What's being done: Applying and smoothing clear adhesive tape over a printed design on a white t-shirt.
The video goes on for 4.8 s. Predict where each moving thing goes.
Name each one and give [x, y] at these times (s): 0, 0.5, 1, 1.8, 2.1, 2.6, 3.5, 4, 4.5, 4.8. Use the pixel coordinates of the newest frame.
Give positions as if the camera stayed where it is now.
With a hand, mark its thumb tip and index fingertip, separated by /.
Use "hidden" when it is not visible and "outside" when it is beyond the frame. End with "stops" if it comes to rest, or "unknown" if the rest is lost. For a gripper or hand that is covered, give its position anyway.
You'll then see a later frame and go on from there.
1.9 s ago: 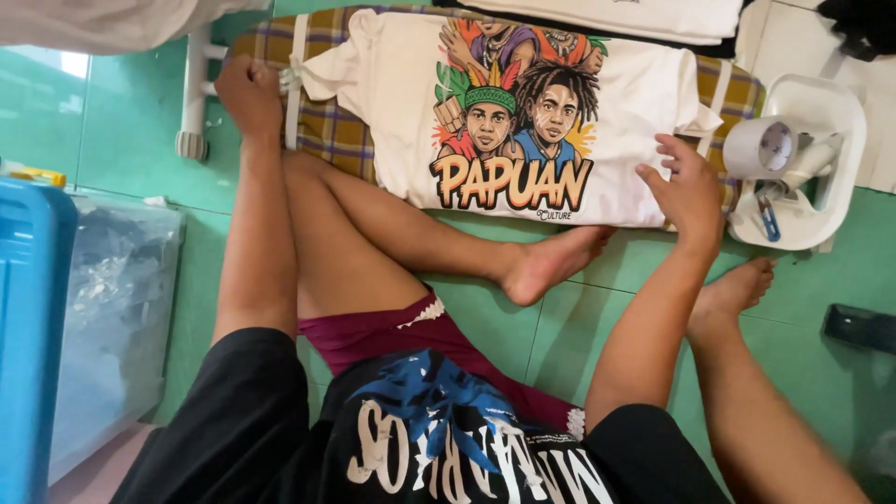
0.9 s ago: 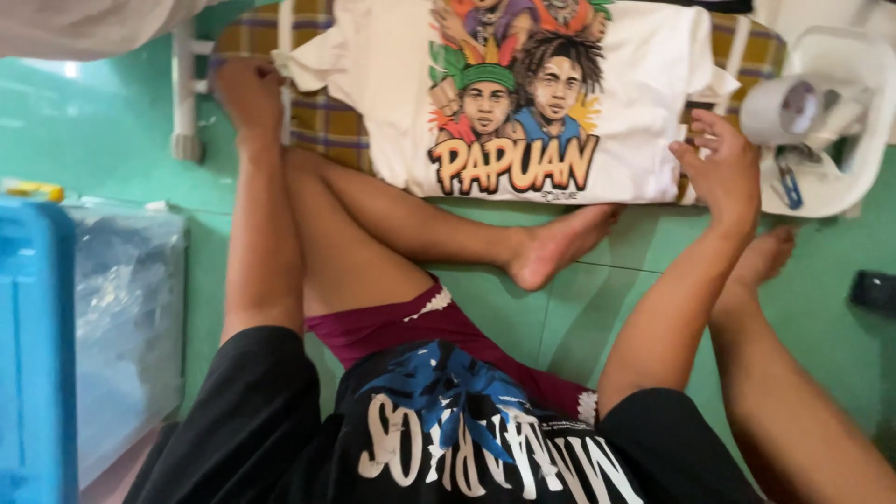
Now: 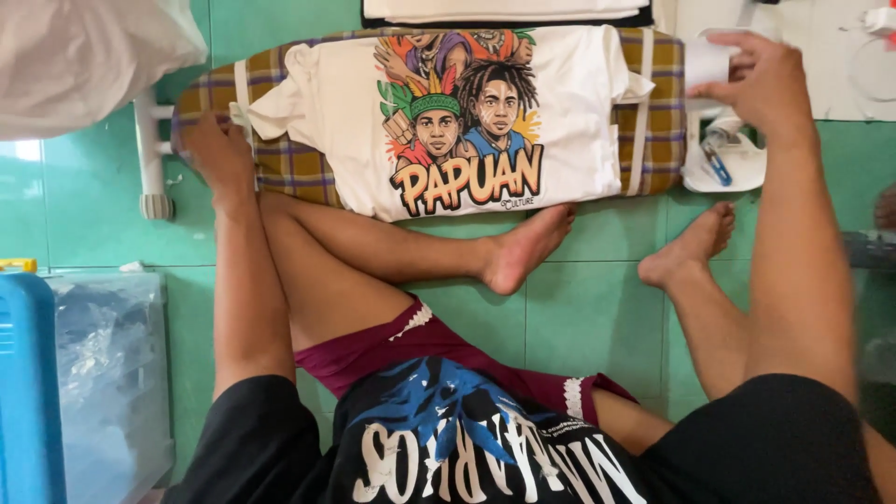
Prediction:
roll of clear adhesive tape: [711, 66] [728, 72] [574, 129] [580, 137] [568, 140] [562, 126] [493, 154] [485, 158] [485, 168] [484, 166]
left hand: [225, 132]/[226, 134] [217, 134]/[227, 130] [227, 124]/[235, 103] [225, 126]/[232, 149] [226, 126]/[219, 128] [223, 117]/[208, 113] [489, 193]/[465, 162] [486, 206]/[457, 182] [487, 213]/[459, 190] [489, 215]/[446, 162]
right hand: [688, 90]/[708, 37] [721, 131]/outside [581, 170]/[609, 43] [581, 168]/[598, 67] [573, 174]/[587, 71] [567, 177]/[587, 62] [495, 207]/[489, 150] [497, 211]/[492, 169] [503, 222]/[501, 175] [502, 224]/[505, 168]

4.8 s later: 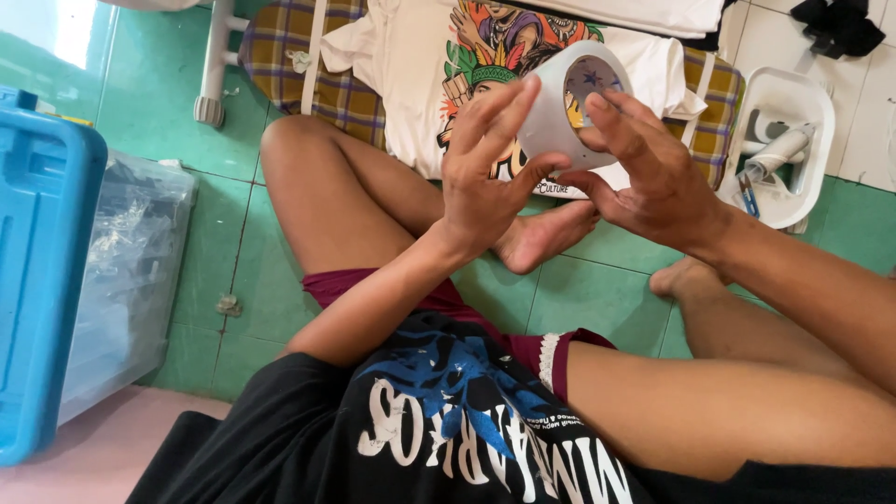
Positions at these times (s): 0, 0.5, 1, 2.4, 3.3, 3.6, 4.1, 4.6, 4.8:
roll of clear adhesive tape: [574, 105] [577, 116] [566, 146] [584, 169] [573, 161] stops
left hand: [563, 157]/[541, 94] [575, 143]/[563, 116] [573, 148]/[568, 78] [562, 182]/[541, 168] [565, 129]/[559, 147] [567, 130]/[557, 150] [559, 128]/[551, 149] [561, 130]/[549, 151] [569, 135]/[547, 158]
right hand: [562, 181]/[594, 111] [557, 177]/[621, 61] [578, 176]/[628, 43] [632, 170]/[592, 65] [590, 177]/[566, 140] [602, 180]/[568, 144] [588, 183]/[563, 144] [598, 182]/[563, 142] [586, 157]/[563, 155]

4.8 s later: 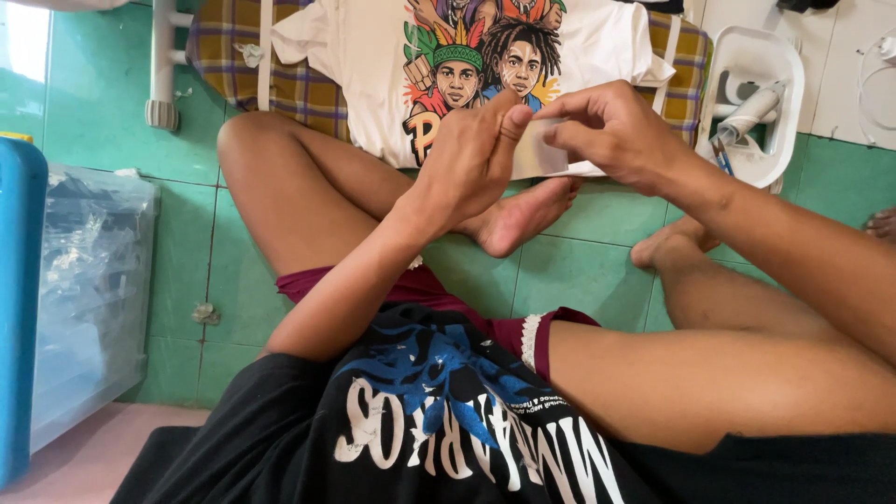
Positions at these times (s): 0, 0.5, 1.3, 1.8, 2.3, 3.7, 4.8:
roll of clear adhesive tape: [532, 144] [530, 147] [530, 151] [521, 152] [522, 95] [550, 101] [561, 95]
left hand: [523, 110]/[506, 137] [492, 101]/[532, 133] [513, 91]/[531, 139] [484, 79]/[521, 128] [530, 119]/[518, 72] [524, 94]/[521, 70] [518, 72]/[516, 81]
right hand: [548, 133]/[526, 132] [555, 136]/[531, 115] [558, 126]/[524, 119] [564, 161]/[527, 123] [521, 153]/[546, 139] [537, 147]/[563, 124] [542, 129]/[574, 113]

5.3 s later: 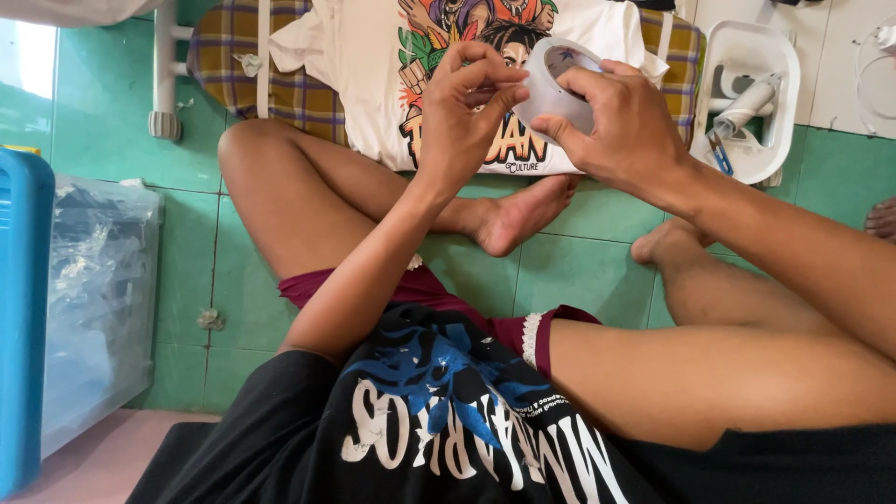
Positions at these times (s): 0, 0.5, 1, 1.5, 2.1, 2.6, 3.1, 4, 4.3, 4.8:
roll of clear adhesive tape: [559, 85] [584, 75] [578, 62] [582, 55] [597, 47] [601, 37] [592, 42] [597, 41] [599, 39] [584, 47]
left hand: [525, 83]/[526, 77] [525, 78]/[524, 85] [539, 90]/[516, 32] [528, 70]/[526, 64] [531, 55]/[529, 65] [529, 54]/[532, 55] [564, 74]/[555, 41] [546, 58]/[549, 51] [535, 42]/[533, 51] [526, 53]/[532, 62]
right hand: [535, 123]/[567, 101] [545, 115]/[580, 86] [559, 91]/[602, 87] [543, 113]/[593, 81] [557, 115]/[604, 79] [570, 74]/[611, 64] [567, 101]/[609, 74] [560, 100]/[608, 75] [558, 99]/[610, 76] [559, 93]/[594, 82]

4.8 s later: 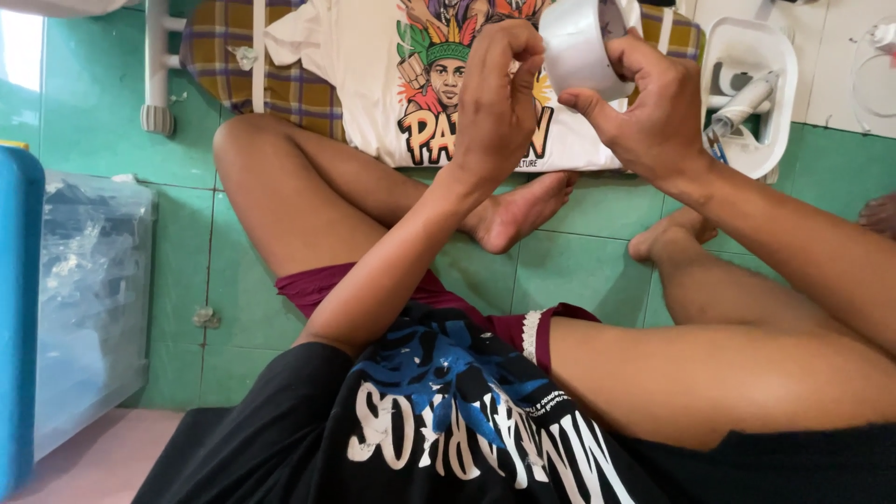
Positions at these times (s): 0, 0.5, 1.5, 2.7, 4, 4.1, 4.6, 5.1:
roll of clear adhesive tape: [589, 46] [586, 50] [580, 85] [578, 86] [581, 67] [568, 72] [555, 119] [569, 93]
left hand: [531, 51]/[537, 61] [548, 55]/[552, 22] [525, 60]/[521, 72] [518, 54]/[519, 53] [568, 161]/[565, 104] [554, 121]/[553, 86] [530, 99]/[536, 90] [584, 113]/[574, 82]
right hand: [563, 92]/[598, 81] [554, 93]/[609, 90] [547, 114]/[584, 84] [569, 145]/[595, 33] [565, 125]/[600, 29] [549, 136]/[598, 26] [536, 175]/[547, 79] [549, 158]/[546, 105]

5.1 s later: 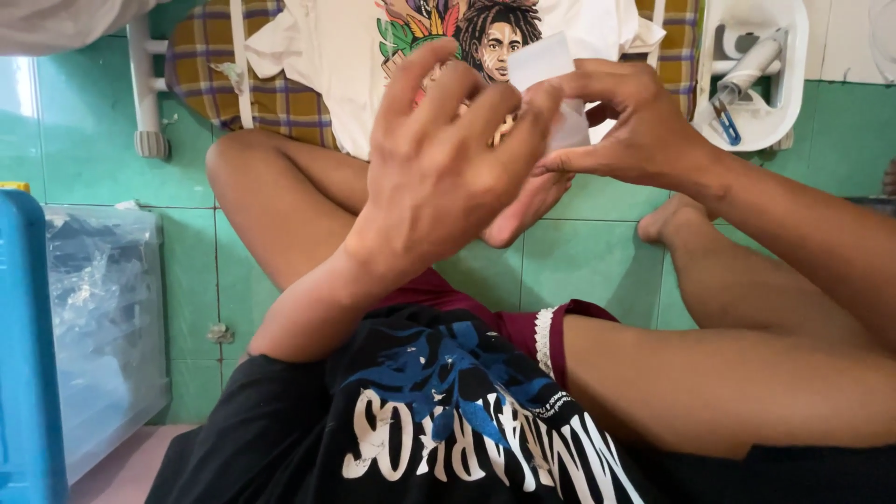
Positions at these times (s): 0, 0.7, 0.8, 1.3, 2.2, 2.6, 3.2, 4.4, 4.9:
roll of clear adhesive tape: [547, 92] [540, 117] [541, 115] [537, 109] [550, 85] [532, 39] outside outside outside
left hand: [559, 120]/[546, 86] [496, 82]/[508, 66] [502, 102]/[513, 70] [496, 106]/[502, 102] [509, 113]/[507, 84] [494, 68]/[494, 38] outside outside outside
right hand: [538, 157]/[528, 103] [537, 190]/[521, 152] [534, 189]/[521, 156] [528, 171]/[509, 156] [533, 152]/[524, 144] [513, 118]/[506, 106] [488, 56]/[477, 43] [482, 43]/[475, 30] [476, 60]/[479, 32]

